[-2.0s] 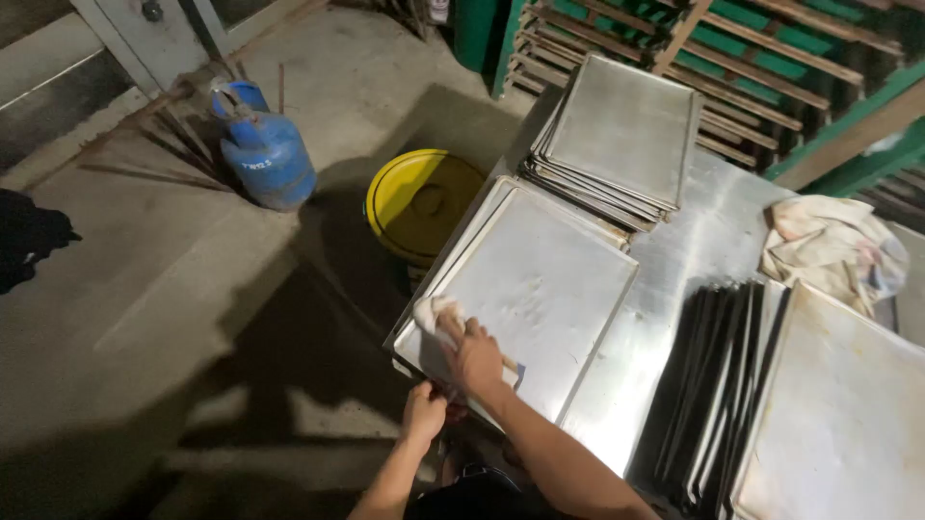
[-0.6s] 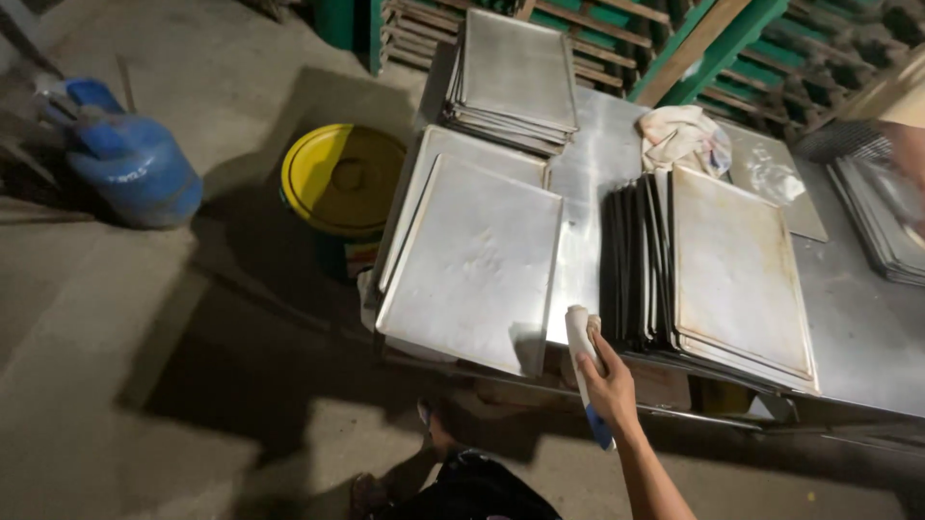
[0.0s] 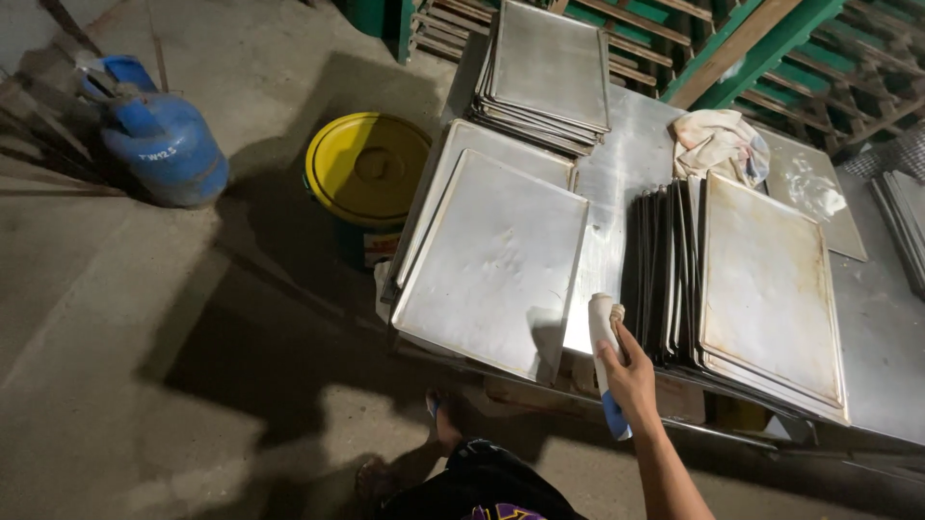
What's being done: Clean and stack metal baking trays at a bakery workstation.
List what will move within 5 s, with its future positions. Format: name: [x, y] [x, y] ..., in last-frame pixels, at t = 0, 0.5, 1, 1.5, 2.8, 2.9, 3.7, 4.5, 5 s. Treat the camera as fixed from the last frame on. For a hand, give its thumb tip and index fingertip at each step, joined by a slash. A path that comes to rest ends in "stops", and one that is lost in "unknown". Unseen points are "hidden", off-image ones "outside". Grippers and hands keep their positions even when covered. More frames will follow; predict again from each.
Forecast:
white and blue wiping cloth: [606, 354] [599, 341] [652, 349] [454, 306] [356, 312] [376, 239] [453, 300] [617, 450] [817, 423]
metal baking tray: [494, 264] [494, 264] [511, 259] [451, 239] [431, 282] [433, 294] [396, 283] [582, 320] [811, 295]
right hand: [600, 343]/[617, 320] [594, 334]/[612, 310] [650, 351]/[673, 328] [458, 346]/[450, 301] [376, 325]/[351, 303] [390, 259]/[370, 234] [466, 308]/[463, 274] [665, 400]/[644, 390] [883, 406]/[866, 395]

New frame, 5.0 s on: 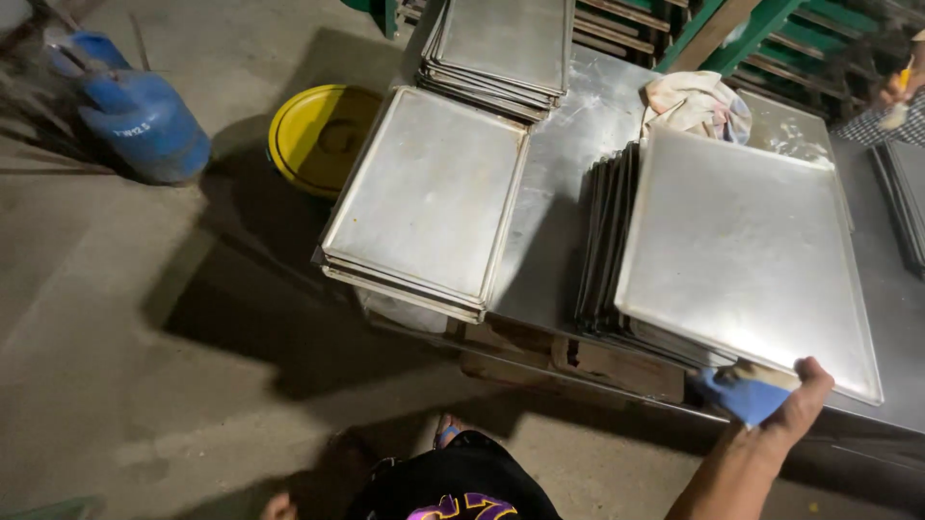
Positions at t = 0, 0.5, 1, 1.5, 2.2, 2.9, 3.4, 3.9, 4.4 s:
white and blue wiping cloth: [749, 390] [764, 394] [866, 432] [550, 224] [410, 243] [392, 250] [483, 123] [461, 145] [360, 221]
metal baking tray: [744, 257] [727, 247] [721, 256] stops
left hand: [296, 488]/[293, 489] [342, 517]/[338, 505] [314, 494]/[310, 486] [296, 477]/[295, 469] [372, 325]/[375, 324] [391, 295]/[371, 292] [388, 298]/[367, 316] [389, 290]/[380, 288] [395, 292]/[381, 283]
right hand: [811, 371]/[801, 362] [784, 335]/[770, 344] [879, 414]/[895, 414] [543, 247]/[555, 188] [416, 272]/[410, 237] [411, 278]/[397, 243] [494, 141]/[482, 119] [456, 168]/[460, 136] [372, 245]/[356, 211]

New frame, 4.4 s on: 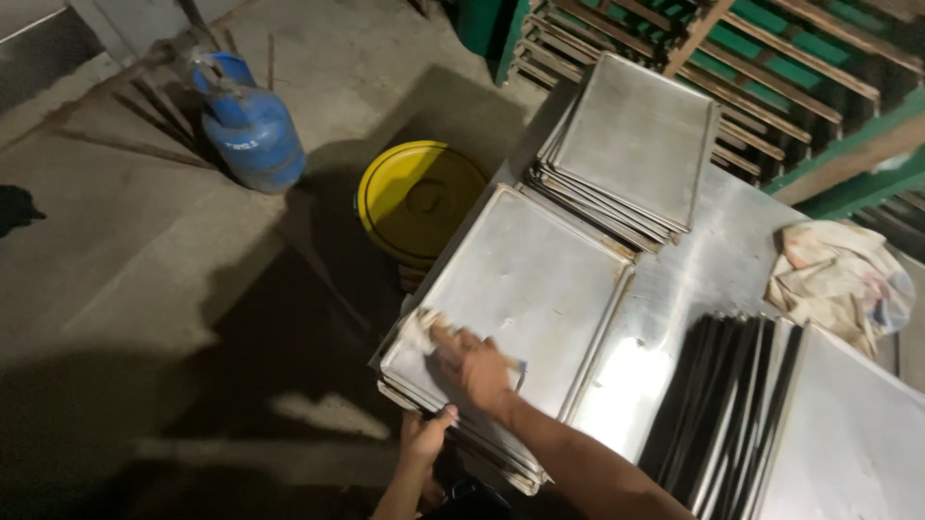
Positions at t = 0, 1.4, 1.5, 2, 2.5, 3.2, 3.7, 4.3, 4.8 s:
white and blue wiping cloth: [437, 337] [423, 356] [425, 368] [477, 401] [576, 450] [429, 385] [528, 461] [577, 348] [545, 270]
left hand: [452, 407]/[439, 388] [453, 404]/[453, 402] [449, 406]/[451, 405] [454, 408]/[452, 394] [451, 400]/[436, 385] [407, 369]/[413, 375] [409, 372]/[385, 366] [458, 414]/[429, 397] [458, 412]/[426, 397]
right hand: [442, 364]/[435, 325] [427, 367]/[421, 354] [422, 387]/[413, 372] [490, 424]/[471, 413] [545, 451]/[541, 429] [441, 413]/[418, 381] [533, 492]/[518, 455] [569, 363]/[568, 338] [549, 306]/[544, 278]

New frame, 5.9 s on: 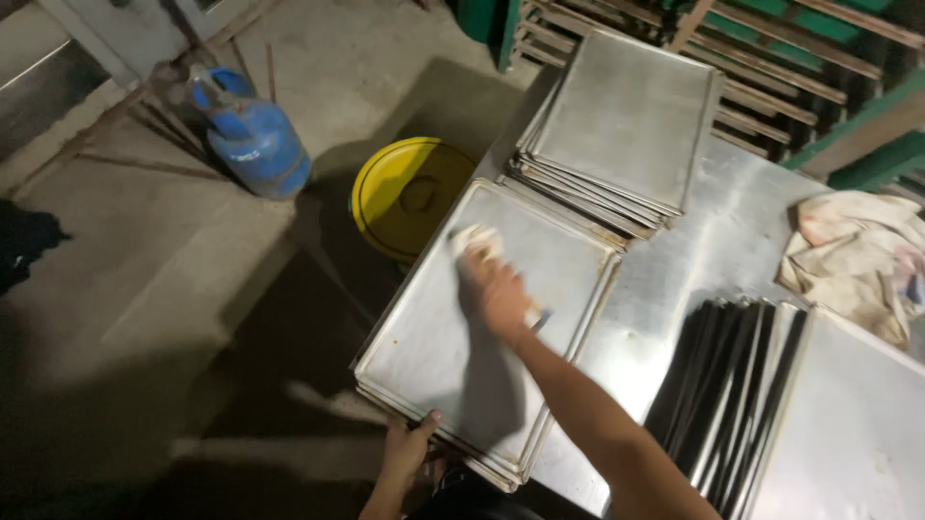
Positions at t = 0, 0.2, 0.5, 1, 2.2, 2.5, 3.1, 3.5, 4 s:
white and blue wiping cloth: [481, 254] [444, 314] [572, 304] [575, 434] [377, 394] [482, 307] [522, 293] [529, 320] [529, 320]
metal baking tray: [488, 329] [488, 329] [488, 329] [491, 316] [421, 347] [420, 358] [416, 367] stops
left hand: [437, 412]/[411, 407] [432, 412]/[414, 399] [401, 416]/[360, 403] [480, 452]/[482, 394] [376, 428]/[396, 405] [378, 445]/[384, 416] [387, 454]/[394, 417] [389, 451]/[396, 423] [390, 459]/[402, 442]
right hand: [482, 289]/[472, 250] [448, 342]/[431, 308] [561, 322]/[572, 288] [587, 417]/[609, 394] [401, 423]/[382, 380] [491, 332]/[489, 298] [516, 314]/[521, 274] [411, 295]/[410, 285] [430, 316]/[433, 309]

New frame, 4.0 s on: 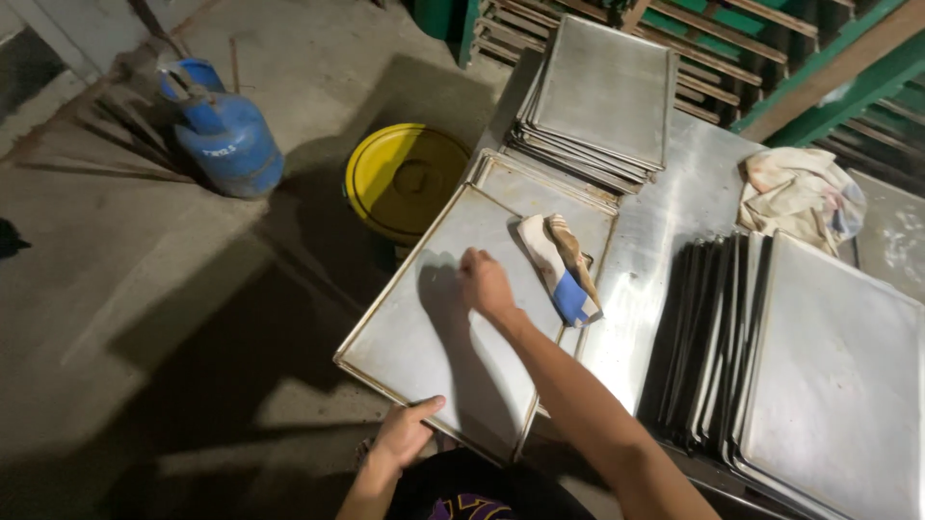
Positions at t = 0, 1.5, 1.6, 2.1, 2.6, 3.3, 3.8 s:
white and blue wiping cloth: [559, 269] [412, 332] [380, 352] [514, 187] [562, 271] [343, 207] [390, 366]
metal baking tray: [460, 318] [469, 305] [468, 307] [466, 319] [397, 309] [316, 221] [341, 267]
left hand: [438, 400]/[444, 387] [436, 404]/[442, 382] [434, 403]/[440, 384] [404, 394]/[405, 389] [326, 352]/[323, 341] [317, 273]/[314, 251] [368, 334]/[376, 303]
right hand: [462, 271]/[464, 265] [414, 366]/[402, 326] [384, 379]/[369, 342] [502, 205]/[510, 179] [561, 282]/[572, 258] [344, 204]/[358, 169] [408, 288]/[422, 269]

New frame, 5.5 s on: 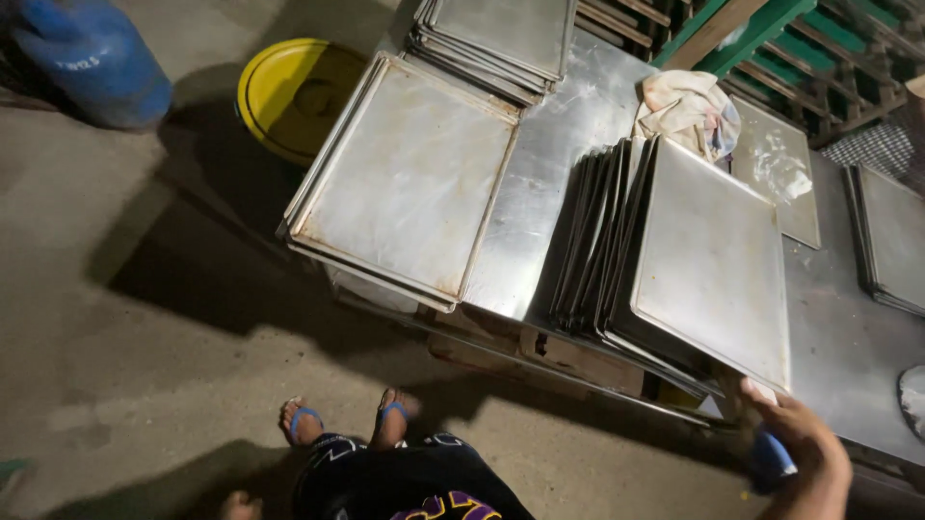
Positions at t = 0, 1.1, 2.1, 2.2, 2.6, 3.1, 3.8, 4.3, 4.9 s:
white and blue wiping cloth: [766, 451] [420, 227] [370, 257] [372, 251] [453, 135] [417, 158] [406, 99] [391, 106] [365, 263]
metal baking tray: [713, 260] [690, 259] stops
right hand: [800, 375]/[775, 383] [425, 260]/[412, 222] [372, 282]/[371, 245] [379, 268]/[373, 236] [467, 148]/[458, 122] [426, 179]/[423, 151] [403, 112]/[408, 100] [381, 110]/[383, 109] [353, 271]/[348, 253]

